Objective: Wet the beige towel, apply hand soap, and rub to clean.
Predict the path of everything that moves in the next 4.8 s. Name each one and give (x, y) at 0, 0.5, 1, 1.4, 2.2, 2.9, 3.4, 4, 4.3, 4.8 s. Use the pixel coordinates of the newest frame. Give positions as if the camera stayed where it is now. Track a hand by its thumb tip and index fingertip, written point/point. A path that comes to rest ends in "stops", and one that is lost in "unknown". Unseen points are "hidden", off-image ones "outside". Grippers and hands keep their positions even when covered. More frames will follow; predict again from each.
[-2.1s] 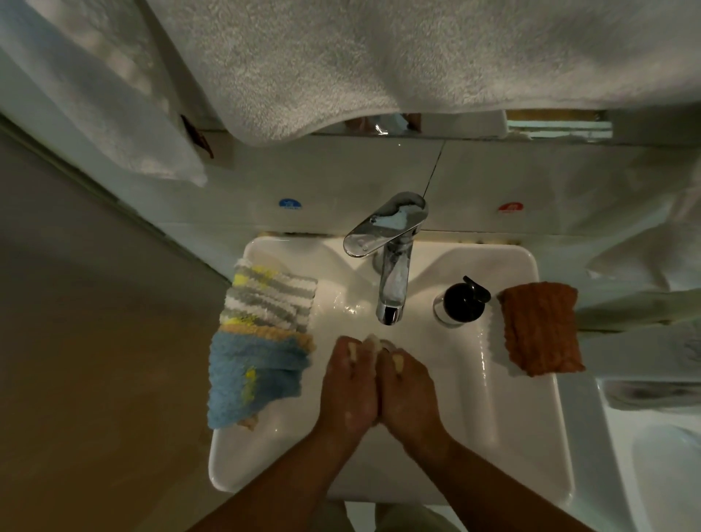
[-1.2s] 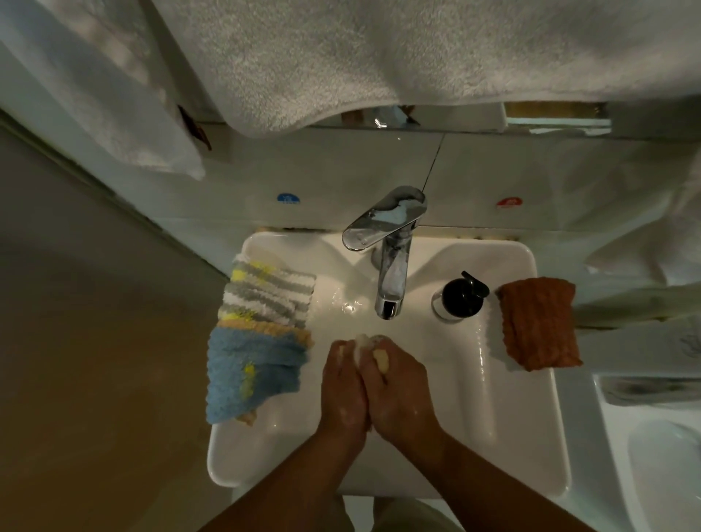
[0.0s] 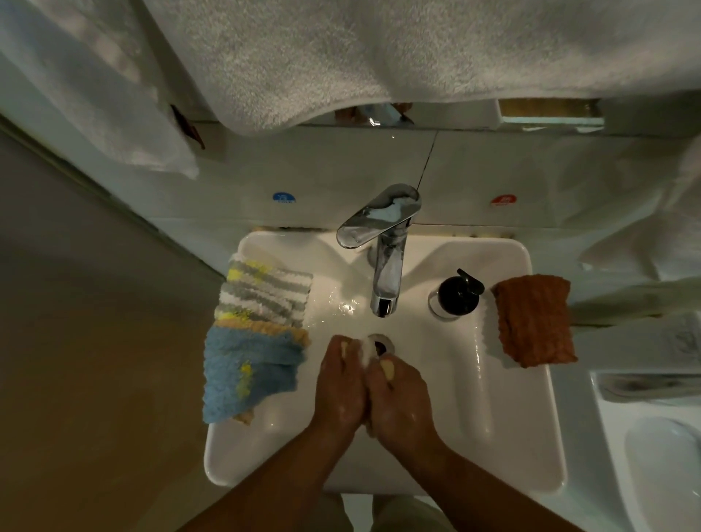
small beige towel: (369, 360) (380, 357) (387, 369) (386, 370) (374, 386) (379, 353) (379, 369) (373, 357) stops
left hand: (356, 337)/(366, 355) (366, 352)/(382, 363) (387, 364)/(401, 375) (381, 363)/(399, 375) (340, 362)/(335, 379) (365, 345)/(379, 353) (380, 353)/(388, 367) (359, 348)/(371, 350) (354, 340)/(360, 344) (346, 336)/(365, 340)
right hand: (374, 358)/(363, 383) (378, 337)/(374, 360) (386, 335)/(383, 360) (389, 323)/(387, 353) (401, 341)/(398, 370) (380, 338)/(374, 345) (382, 333)/(380, 347) (367, 343)/(367, 358) (369, 349)/(365, 359) (361, 344)/(362, 356)

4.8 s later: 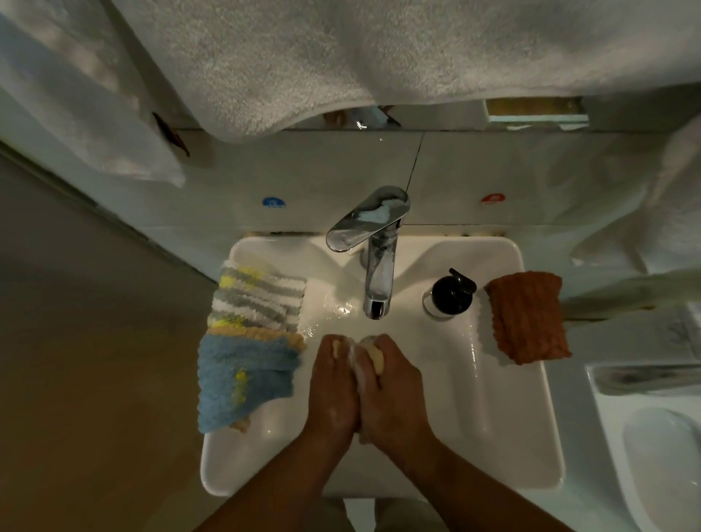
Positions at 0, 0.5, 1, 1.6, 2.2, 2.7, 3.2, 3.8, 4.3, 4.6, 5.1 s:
small beige towel: (366, 359) (375, 367) (383, 388) (359, 372) (373, 375) (374, 370) (368, 378) (361, 369) (360, 358) (363, 362) (354, 367)
left hand: (341, 340)/(359, 343) (369, 357)/(386, 365) (378, 378)/(387, 384) (352, 341)/(355, 348) (367, 362)/(378, 368) (371, 365)/(376, 368) (347, 365)/(341, 360) (349, 352)/(350, 346) (344, 344)/(355, 345) (356, 337)/(357, 354) (345, 350)/(347, 362)
right hand: (355, 347)/(357, 359) (377, 333)/(379, 348) (382, 334)/(382, 348) (362, 360)/(360, 364) (373, 331)/(374, 349) (374, 333)/(378, 347) (384, 346)/(376, 360) (376, 352)/(367, 353) (349, 360)/(350, 361) (366, 353)/(362, 360) (353, 378)/(359, 373)

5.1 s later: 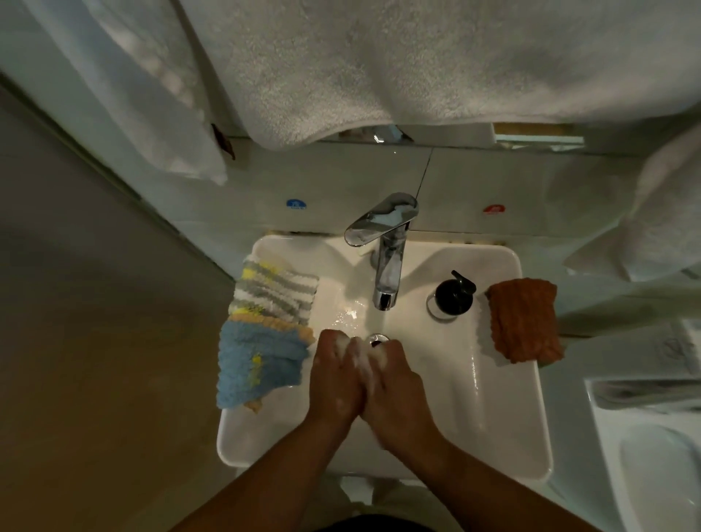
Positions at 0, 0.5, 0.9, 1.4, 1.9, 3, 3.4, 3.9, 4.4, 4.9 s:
small beige towel: (361, 354) (364, 354) (367, 355) (369, 356) (371, 369) (366, 353) (369, 349) (375, 342) (376, 371) (378, 376)
left hand: (353, 339)/(355, 350) (367, 344)/(368, 355) (363, 343)/(368, 352) (382, 344)/(378, 351) (375, 337)/(367, 338) (368, 342)/(372, 355) (373, 344)/(372, 363) (385, 337)/(380, 342) (386, 346)/(375, 348) (377, 371)/(368, 363)
right hand: (360, 364)/(366, 360) (365, 349)/(371, 353) (366, 341)/(371, 353) (378, 322)/(378, 344) (363, 339)/(369, 355) (364, 334)/(371, 345) (367, 348)/(373, 350) (381, 312)/(381, 329) (373, 347)/(374, 364) (380, 337)/(390, 338)

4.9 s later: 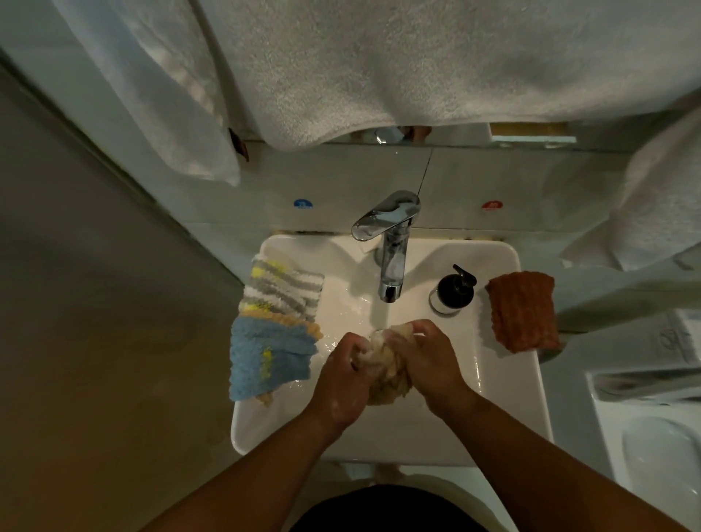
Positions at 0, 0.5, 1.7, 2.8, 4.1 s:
small beige towel: (384, 365) (373, 348) (387, 355) (377, 359) (331, 288)
left hand: (384, 361)/(375, 353) (341, 326)/(348, 325) (388, 341)/(387, 347) (368, 325)/(367, 327) (319, 266)/(307, 255)
right hand: (385, 328)/(395, 330) (370, 363)/(372, 332) (390, 317)/(392, 336) (380, 326)/(380, 343) (342, 253)/(340, 254)

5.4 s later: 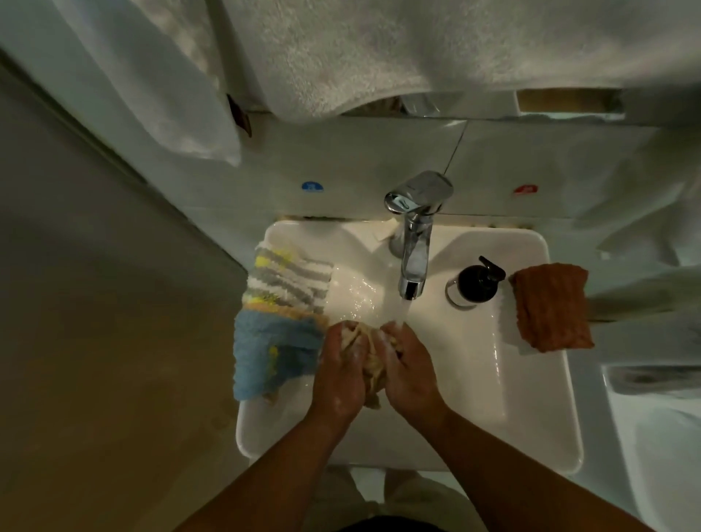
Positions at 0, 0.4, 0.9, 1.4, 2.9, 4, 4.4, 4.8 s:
small beige towel: (368, 356) (398, 352) (404, 334) (368, 313) (397, 347) (394, 332) (393, 334) (399, 345)
left hand: (361, 332)/(359, 318) (396, 339)/(399, 328) (392, 309)/(387, 307) (397, 333)/(380, 316) (382, 334)/(383, 314) (405, 322)/(401, 326) (403, 324)/(401, 332) (399, 329)/(396, 331)
right hand: (380, 334)/(372, 341) (412, 325)/(405, 336) (410, 318)/(410, 327) (380, 311)/(377, 319) (399, 324)/(392, 317) (401, 316)/(397, 328) (396, 318)/(398, 330) (396, 315)/(397, 319)

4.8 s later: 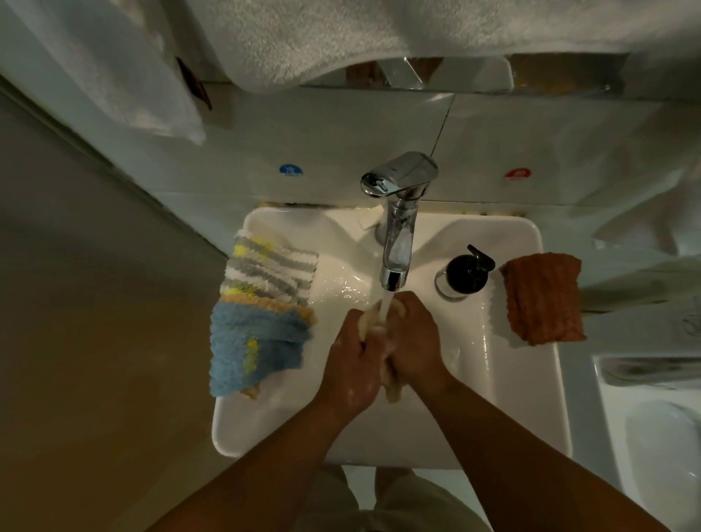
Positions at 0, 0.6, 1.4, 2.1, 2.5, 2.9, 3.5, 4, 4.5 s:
small beige towel: (383, 338) (369, 341) (380, 328) (364, 320) (362, 315) (370, 338) (368, 336) (362, 312) (366, 314)
left hand: (382, 322)/(380, 323) (365, 317)/(368, 318) (380, 327)/(385, 319) (366, 318)/(372, 321) (363, 309)/(366, 316) (368, 316)/(361, 315) (381, 319)/(374, 317) (369, 312)/(370, 318) (389, 325)/(380, 316)
right hand: (381, 307)/(382, 311) (379, 319)/(366, 326) (388, 306)/(379, 320) (366, 309)/(368, 323) (365, 314)/(365, 329) (398, 308)/(390, 314) (395, 303)/(389, 318) (378, 316)/(372, 333) (366, 308)/(368, 324)

